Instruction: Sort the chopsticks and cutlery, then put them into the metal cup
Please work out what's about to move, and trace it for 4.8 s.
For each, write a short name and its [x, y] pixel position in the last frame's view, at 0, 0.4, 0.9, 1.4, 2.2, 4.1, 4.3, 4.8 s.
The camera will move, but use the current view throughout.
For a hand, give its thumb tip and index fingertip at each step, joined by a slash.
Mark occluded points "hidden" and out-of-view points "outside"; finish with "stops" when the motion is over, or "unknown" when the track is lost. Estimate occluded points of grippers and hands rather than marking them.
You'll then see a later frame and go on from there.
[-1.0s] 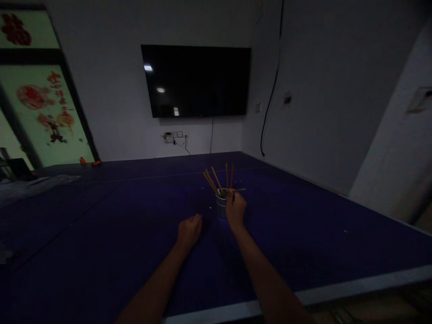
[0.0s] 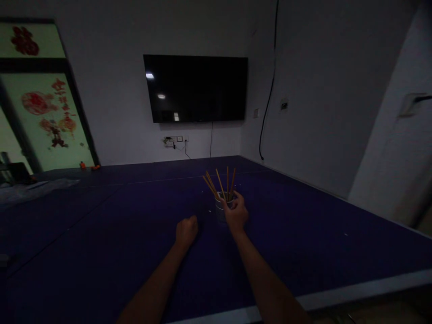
metal cup: [223, 208] [225, 204] [236, 197] [243, 194] stops
left hand: [194, 222]/[195, 227] [196, 210]/[190, 216] [199, 206]/[182, 192] [198, 208]/[184, 197] [198, 207]/[186, 194] [206, 224]/[209, 221] [209, 223]/[212, 218] [193, 211]/[193, 211]
right hand: [222, 199]/[235, 193] [213, 207]/[237, 193] [226, 198]/[245, 190] [231, 195]/[251, 189] [228, 197]/[249, 186] [192, 229]/[198, 216] [196, 228]/[196, 211] [233, 199]/[260, 194]

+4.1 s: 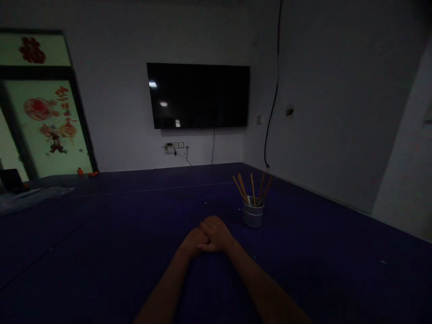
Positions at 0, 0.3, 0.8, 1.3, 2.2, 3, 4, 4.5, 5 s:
metal cup: [253, 212] [253, 212] [253, 208] [236, 215] [200, 230] [187, 228] [158, 215] [155, 214] [155, 218]
left hand: [211, 240]/[214, 237] [214, 241]/[217, 233] [196, 226]/[196, 226] [186, 241]/[186, 243] [205, 260]/[192, 222] [194, 242]/[180, 222] [167, 222]/[152, 213] [164, 220]/[148, 210] [139, 190]/[136, 194]
right hand: [194, 249]/[201, 231] [199, 248]/[199, 226] [241, 211]/[272, 207] unknown

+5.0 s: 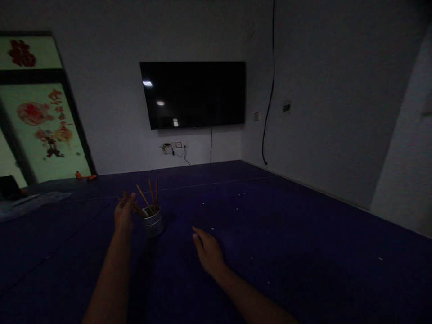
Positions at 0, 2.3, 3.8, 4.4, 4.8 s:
bundle of wooden chopsticks: [145, 201] [139, 202] [138, 201] [139, 200] [132, 198]
left hand: [134, 194]/[131, 198] [151, 204]/[147, 200] [151, 205]/[148, 203] [149, 195]/[148, 202] [139, 190]/[145, 198]

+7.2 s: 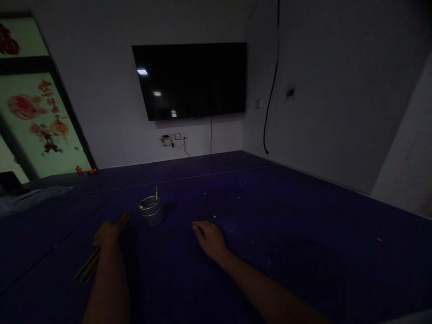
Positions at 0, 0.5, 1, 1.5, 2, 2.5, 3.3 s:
bundle of wooden chopsticks: [101, 249] [101, 249] [96, 260] stops

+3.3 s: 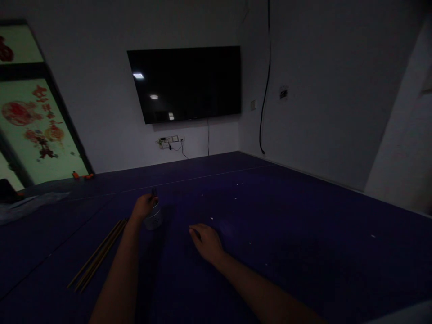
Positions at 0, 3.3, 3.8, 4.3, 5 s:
right hand: [190, 230]/[186, 229] [190, 231]/[187, 230] [190, 231]/[187, 230] [191, 231]/[187, 231] [220, 213]/[223, 230]

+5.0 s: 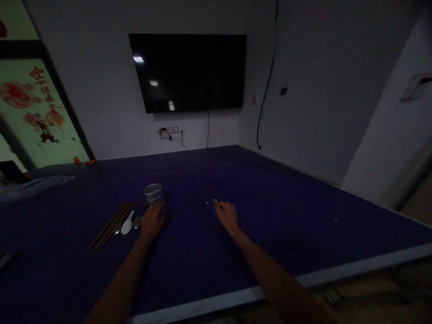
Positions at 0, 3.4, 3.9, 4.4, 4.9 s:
bundle of wooden chopsticks: [112, 225] [106, 223] [100, 213] [92, 199] [182, 218]
left hand: [164, 210]/[166, 203] [122, 221]/[114, 221] unknown
right hand: [214, 197]/[216, 211] [211, 202]/[215, 213] [210, 203]/[215, 213] [209, 203]/[212, 211] [187, 211]/[182, 210]

